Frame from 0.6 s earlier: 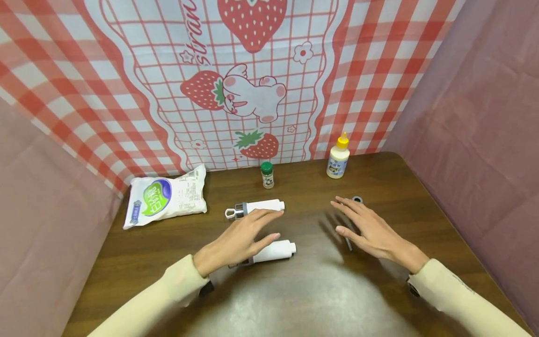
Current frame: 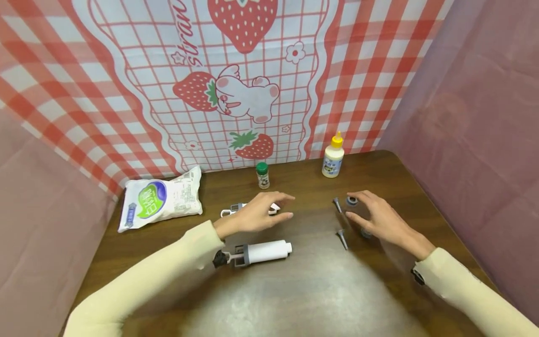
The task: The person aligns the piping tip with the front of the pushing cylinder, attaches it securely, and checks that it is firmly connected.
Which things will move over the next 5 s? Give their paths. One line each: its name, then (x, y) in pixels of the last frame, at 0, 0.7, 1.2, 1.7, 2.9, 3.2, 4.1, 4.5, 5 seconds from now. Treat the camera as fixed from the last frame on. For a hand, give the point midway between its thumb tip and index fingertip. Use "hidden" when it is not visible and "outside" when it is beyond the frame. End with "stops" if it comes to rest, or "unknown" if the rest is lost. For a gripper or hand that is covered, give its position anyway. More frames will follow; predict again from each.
gray piping tip: (338, 205) (338, 205) (338, 205) (339, 206) (340, 207) (337, 206) (333, 192) (335, 191) (333, 199)
gray coupler ring: (352, 199) (352, 199) (352, 199) (354, 200) (354, 201) (354, 201) (350, 199) (348, 194) (341, 198)
left hand: (293, 206) (317, 198) (335, 200) (338, 199) (334, 206) (332, 203) (327, 192) (328, 191) (328, 198)
right hand: (346, 204) (358, 198) (354, 201) (353, 201) (352, 202) (352, 202) (351, 200) (348, 195) (341, 200)

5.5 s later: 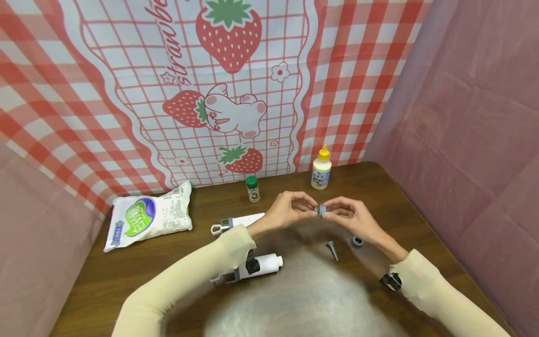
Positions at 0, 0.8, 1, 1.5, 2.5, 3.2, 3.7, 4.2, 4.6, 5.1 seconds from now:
white piping cylinder with plunger: (242, 222) (242, 222) (242, 222) (242, 222) (242, 222) (242, 222) (232, 224) (231, 222) (231, 216) (229, 217)
gray piping tip: (319, 210) (327, 214) (327, 214) (326, 214) (326, 213) (316, 210) (310, 212) (305, 215) stops
gray coupler ring: (323, 210) (320, 213) (319, 213) (318, 213) (315, 211) (305, 210) (299, 211) (294, 213) (292, 214) (290, 217)
left hand: (316, 211) (315, 213) (315, 213) (314, 215) (286, 213) (245, 216) (238, 223) (239, 223) (240, 219) (241, 217)
right hand: (324, 211) (321, 215) (320, 215) (319, 215) (316, 213) (306, 211) (300, 212) (296, 214) stops

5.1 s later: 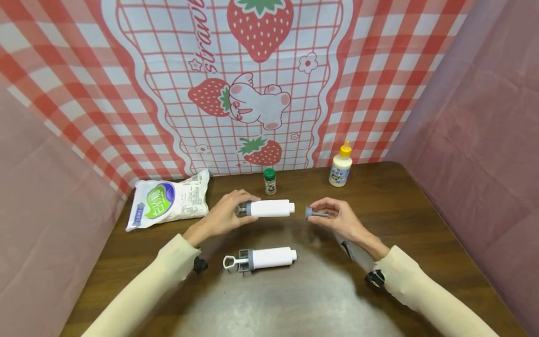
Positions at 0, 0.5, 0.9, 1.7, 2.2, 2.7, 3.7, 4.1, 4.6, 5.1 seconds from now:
white piping cylinder with plunger: (267, 209) (271, 216) (272, 216) (274, 223) stops
left hand: (259, 209) (262, 215) (264, 218) (265, 224) (264, 227) (265, 227) stops
right hand: (310, 213) (306, 214) (306, 216) (308, 222) (307, 224) (306, 223) stops

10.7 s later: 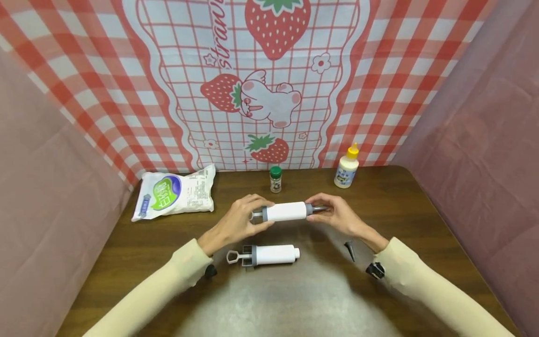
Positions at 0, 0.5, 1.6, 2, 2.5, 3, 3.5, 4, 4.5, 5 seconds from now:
gray piping tip: (319, 209) (313, 203) (305, 203) stops
gray coupler ring: (309, 209) (303, 204) (296, 204) stops
left hand: (273, 214) (271, 208) (267, 208) (265, 203) (282, 210) (329, 233) (352, 241) (353, 245) (349, 247) (352, 251)
right hand: (306, 211) (301, 205) (296, 204) (306, 200) (337, 208) (364, 227) (379, 236) (379, 242) stops

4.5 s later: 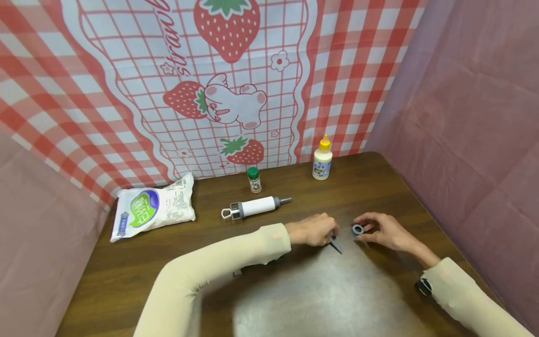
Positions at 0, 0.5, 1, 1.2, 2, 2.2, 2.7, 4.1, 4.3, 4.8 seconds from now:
gray piping tip: (335, 245) (336, 243) (339, 230) (337, 227) (325, 223) (322, 226) (316, 228) stops
gray coupler ring: (357, 229) (358, 230) (356, 231) (353, 230) (336, 226) (331, 227) (321, 227) (307, 230) stops
left hand: (330, 237) (331, 241) (332, 230) (329, 226) (317, 223) (316, 227) (314, 231) (304, 232) (303, 234) (291, 231)
right hand: (355, 230) (355, 231) (354, 231) (352, 231) (339, 228) (335, 229) (324, 229) (310, 231) stops

